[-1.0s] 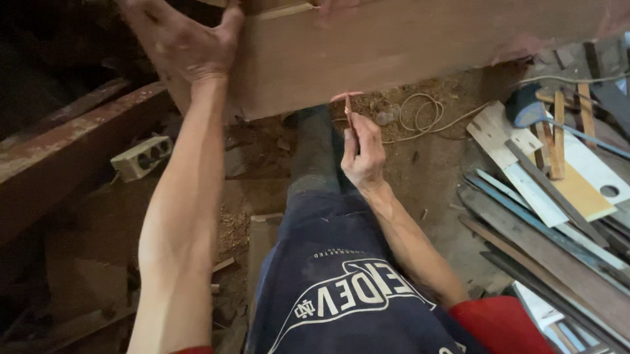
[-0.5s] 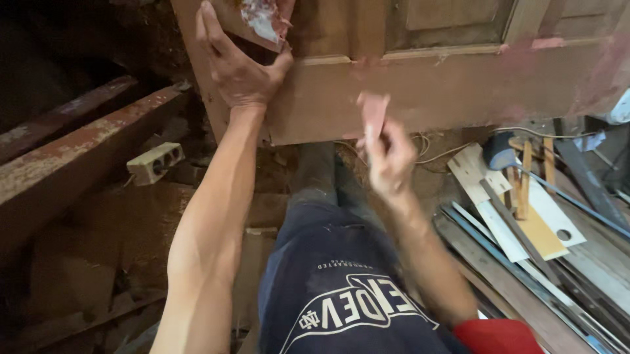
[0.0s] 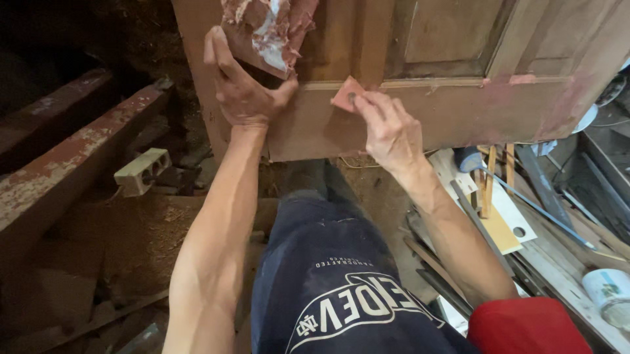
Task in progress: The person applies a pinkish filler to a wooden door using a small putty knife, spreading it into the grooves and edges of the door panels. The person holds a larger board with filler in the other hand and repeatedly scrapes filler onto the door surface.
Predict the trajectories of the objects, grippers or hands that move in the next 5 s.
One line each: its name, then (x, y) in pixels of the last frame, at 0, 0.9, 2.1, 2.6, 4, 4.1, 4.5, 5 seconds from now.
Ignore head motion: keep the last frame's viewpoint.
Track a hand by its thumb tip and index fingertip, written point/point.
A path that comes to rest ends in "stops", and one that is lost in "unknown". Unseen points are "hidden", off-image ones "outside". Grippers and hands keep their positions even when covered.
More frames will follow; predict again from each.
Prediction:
small putty knife with pink filler: (351, 97) (354, 96) (355, 165) (362, 123) outside outside outside outside
wooden board with pink and white filler: (266, 28) (270, 16) outside outside stops
right hand: (370, 116)/(357, 99) (384, 116)/(362, 97) (350, 179)/(353, 169) (354, 141)/(359, 120) (350, 21)/(344, 11) (356, 19)/outside (387, 30)/outside (377, 31)/outside

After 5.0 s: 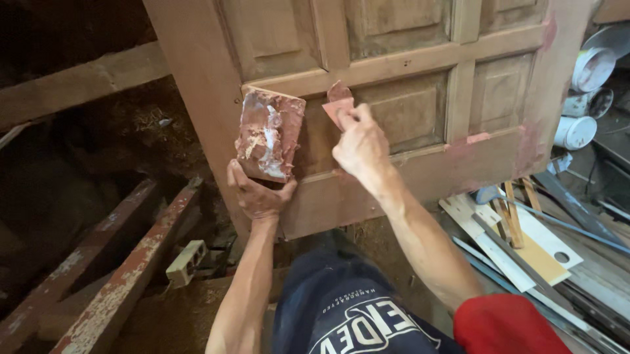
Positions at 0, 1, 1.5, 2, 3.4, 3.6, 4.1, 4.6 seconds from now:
small putty knife with pink filler: (341, 112) (344, 108) (285, 124) (322, 128) (341, 96) (350, 112) (359, 92) (288, 149)
right hand: (345, 140)/(339, 113) (350, 128)/(341, 110) (317, 145)/(287, 133) (344, 155)/(326, 132) (347, 127)/(341, 103) (358, 133)/(348, 114) (379, 113)/(354, 95) (300, 163)/(288, 151)

